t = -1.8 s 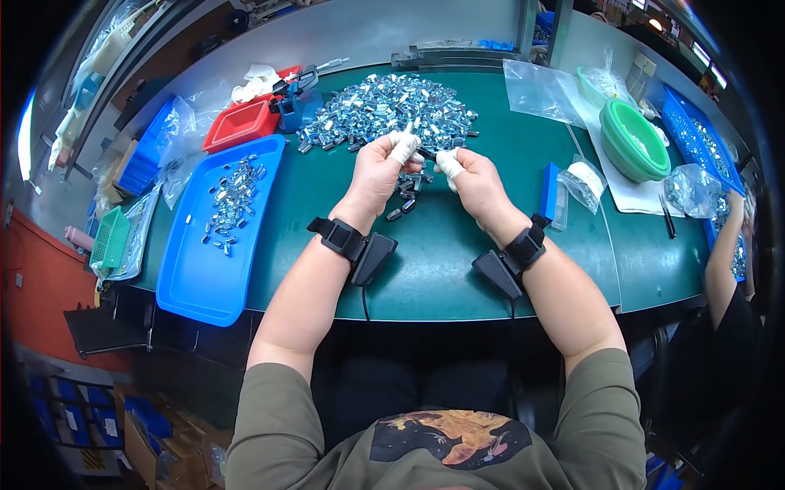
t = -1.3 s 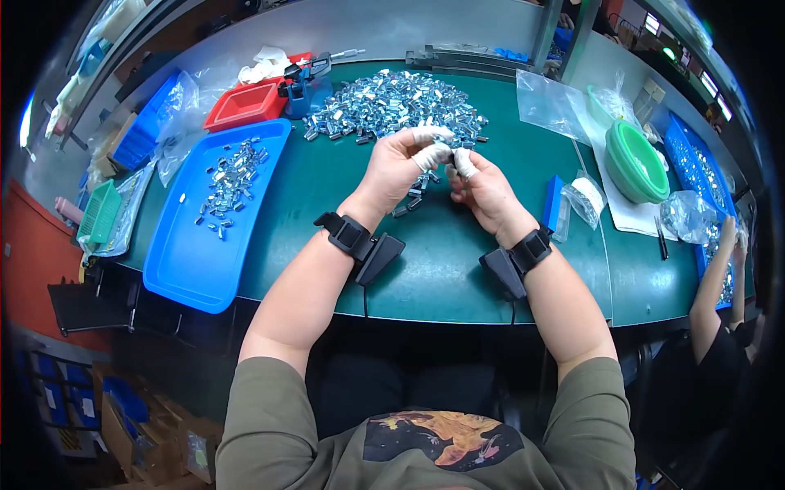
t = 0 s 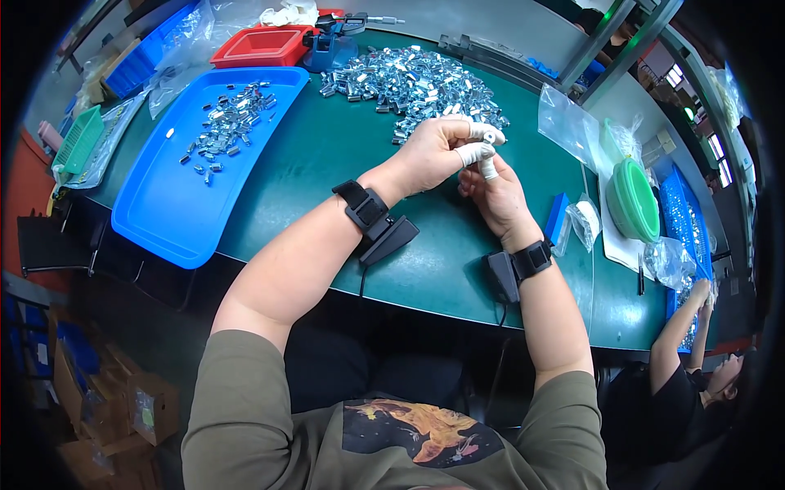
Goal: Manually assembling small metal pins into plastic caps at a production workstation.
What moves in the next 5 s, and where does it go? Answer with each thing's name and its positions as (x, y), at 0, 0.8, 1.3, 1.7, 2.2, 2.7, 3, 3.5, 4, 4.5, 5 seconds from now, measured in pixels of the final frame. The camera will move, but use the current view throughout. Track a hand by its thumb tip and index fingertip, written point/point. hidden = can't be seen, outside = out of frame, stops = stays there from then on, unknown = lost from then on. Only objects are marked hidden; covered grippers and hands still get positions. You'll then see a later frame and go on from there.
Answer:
black rod-shaped gauge tool: hidden hidden (468, 138) (463, 145) (463, 143) (465, 143) (465, 143) (468, 144) (474, 140) (472, 142) (490, 132)
small silver metal sleeve: (488, 137) (482, 134) (462, 115) (458, 112) (458, 111) (459, 113) (460, 112) (460, 122) (462, 113) (469, 122) (482, 114)
left hand: (487, 152)/(498, 141) (484, 145)/(500, 136) (458, 114)/(469, 124) (454, 112)/(454, 134) (452, 113)/(449, 136) (455, 119)/(454, 137) (458, 119)/(458, 136) (462, 120)/(456, 144) (464, 116)/(466, 136) (464, 117)/(475, 122) (444, 93)/(458, 98)
right hand: (486, 150)/(465, 151) (480, 151)/(464, 152) (473, 151)/(471, 150) (468, 153)/(467, 151) (465, 156)/(465, 152) (472, 155)/(468, 155) (469, 157)/(457, 163) (476, 153)/(467, 157) (490, 144)/(470, 155) (482, 150)/(461, 156) (495, 146)/(484, 143)

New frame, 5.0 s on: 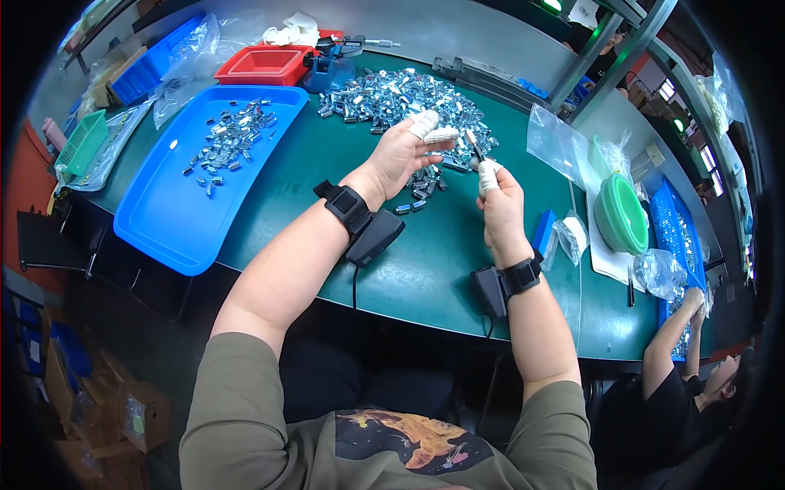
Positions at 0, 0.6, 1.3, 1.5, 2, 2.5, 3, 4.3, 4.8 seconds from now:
black rod-shaped gauge tool: (478, 153) (475, 153) (473, 152) (466, 155) (469, 161) (468, 163) (462, 155) (453, 164) (463, 164)
small silver metal sleeve: (471, 136) (467, 136) (462, 134) (455, 138) hidden hidden hidden hidden hidden
small silver metal sleeve: hidden hidden hidden hidden hidden hidden (444, 137) (439, 153) (441, 150)
left hand: (434, 116)/(448, 121) (433, 118)/(451, 118) (440, 126)/(456, 120) (448, 136)/(457, 125) (314, 84)/(326, 89) (380, 130)/(376, 119) (438, 137)/(447, 137) (438, 158)/(442, 146) (439, 154)/(444, 145)
right hand: (483, 166)/(473, 164) (479, 164)/(471, 160) (473, 167)/(468, 159) (470, 168)/(466, 160) (469, 170)/(468, 164) (467, 171)/(467, 166) (469, 168)/(468, 158) (461, 171)/(460, 173) (467, 168)/(466, 167)

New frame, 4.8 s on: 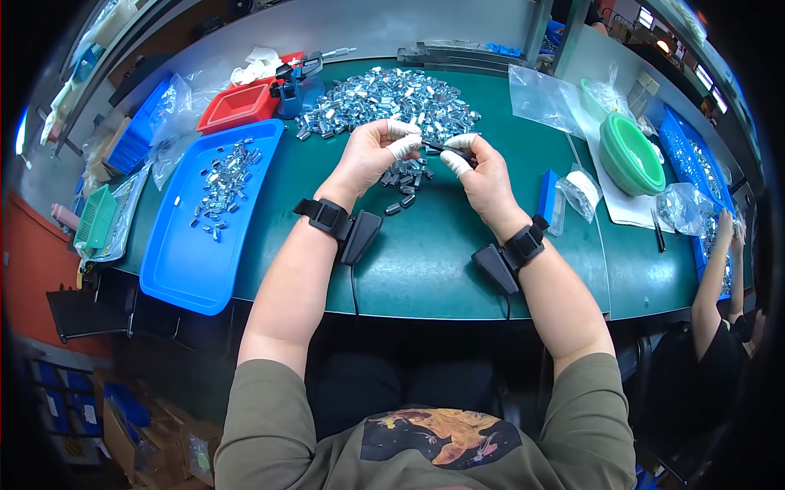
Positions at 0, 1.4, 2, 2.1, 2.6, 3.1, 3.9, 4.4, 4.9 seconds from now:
left hand: (416, 145)/(419, 134) (413, 144)/(413, 120) (414, 143)/(417, 125) (414, 141)/(417, 122) (416, 142)/(418, 124) (419, 145)/(422, 130) (419, 141)/(419, 134) (419, 143)/(417, 141) (411, 125)/(421, 144)
right hand: (447, 151)/(446, 150) (445, 149)/(445, 164) (441, 151)/(439, 163) (443, 152)/(441, 162) (445, 150)/(444, 162) (446, 147)/(444, 160) (445, 151)/(440, 160) (444, 155)/(436, 168) (443, 152)/(434, 160)

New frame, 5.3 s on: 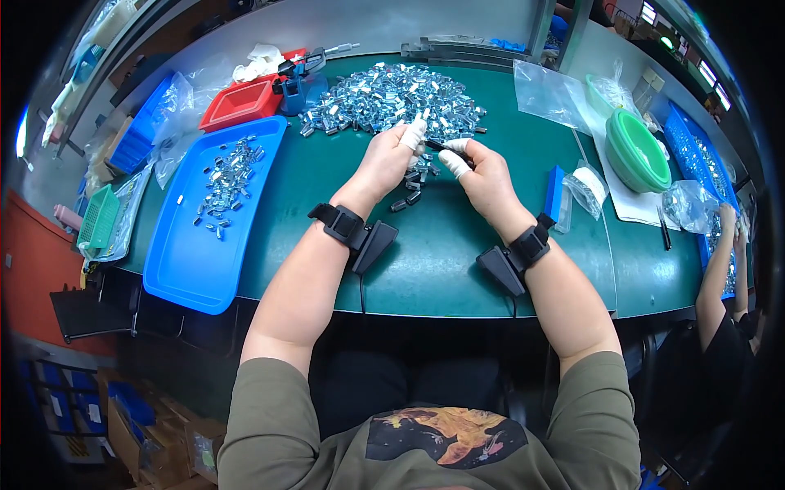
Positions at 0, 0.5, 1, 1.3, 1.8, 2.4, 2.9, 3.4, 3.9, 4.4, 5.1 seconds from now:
small silver metal sleeve: (424, 120) (424, 133) (445, 137) (446, 143) (447, 138) (451, 140) (467, 155) (468, 158) (463, 159) (448, 157) (453, 164)
left hand: (422, 125)/(423, 146) (425, 130)/(425, 150) (439, 137)/(445, 133) (453, 155)/(457, 140) (454, 148)/(458, 133) (460, 151)/(460, 136) (475, 171)/(476, 149) (474, 172)/(473, 149) (471, 175)/(467, 154) (459, 171)/(456, 150) (469, 181)/(467, 156)
right hand: (446, 154)/(444, 151) (450, 149)/(442, 163) (452, 151)/(442, 152) (452, 156)/(443, 150) (456, 157)/(445, 159) (459, 156)/(446, 161) (455, 173)/(441, 164) (448, 174)/(436, 169) (446, 181)/(435, 181) (435, 177)/(424, 184) (439, 176)/(421, 180)

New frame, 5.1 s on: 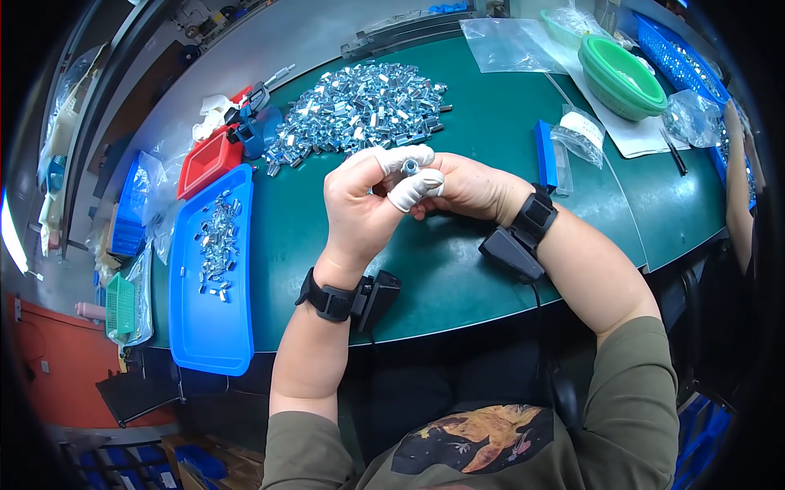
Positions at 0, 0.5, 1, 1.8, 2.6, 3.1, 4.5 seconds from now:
small silver metal sleeve: (411, 167) (406, 160) (400, 156) (359, 127) (373, 124) (373, 139) (422, 161)
left hand: (435, 179)/(423, 151) (430, 173)/(418, 148) (414, 160)/(410, 141) (362, 134)/(372, 151) (370, 132)/(382, 155) (367, 133)/(380, 156) (440, 177)/(424, 152)
right hand: (405, 181)/(391, 190) (404, 189)/(398, 193) (403, 177)/(397, 194) (399, 156)/(394, 170) (406, 152)/(409, 146) (403, 146)/(404, 167) (408, 174)/(396, 185)

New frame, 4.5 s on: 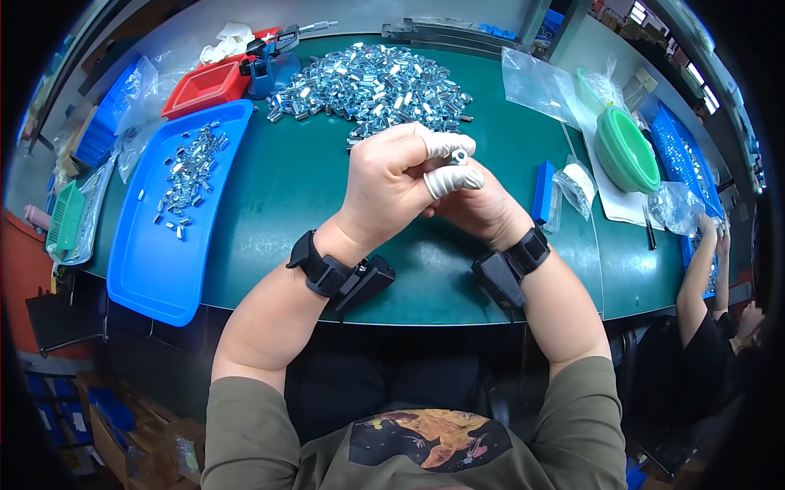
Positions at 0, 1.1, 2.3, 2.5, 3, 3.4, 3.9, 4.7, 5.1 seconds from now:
black rod-shaped gauge tool: hidden hidden (418, 152) (419, 152) (416, 153) (415, 153) (414, 136) (418, 138) hidden
small silver metal sleeve: (459, 157) (459, 162) (403, 110) (397, 109) (395, 110) (392, 109) (403, 107) (403, 114) (428, 119)
left hand: (470, 177)/(463, 150) (474, 185)/(466, 150) (400, 104)/(419, 107) (391, 99)/(409, 107) (391, 101)/(407, 118) (389, 100)/(404, 113) (397, 111)/(399, 122) (405, 112)/(409, 118) (432, 126)/(440, 113)
right hand: (434, 164)/(415, 170) (433, 172)/(416, 174) (432, 141)/(412, 166) (431, 139)/(412, 165) (429, 143)/(411, 169) (425, 145)/(408, 165) (425, 148)/(419, 150) (435, 138)/(420, 156) (444, 138)/(427, 146)

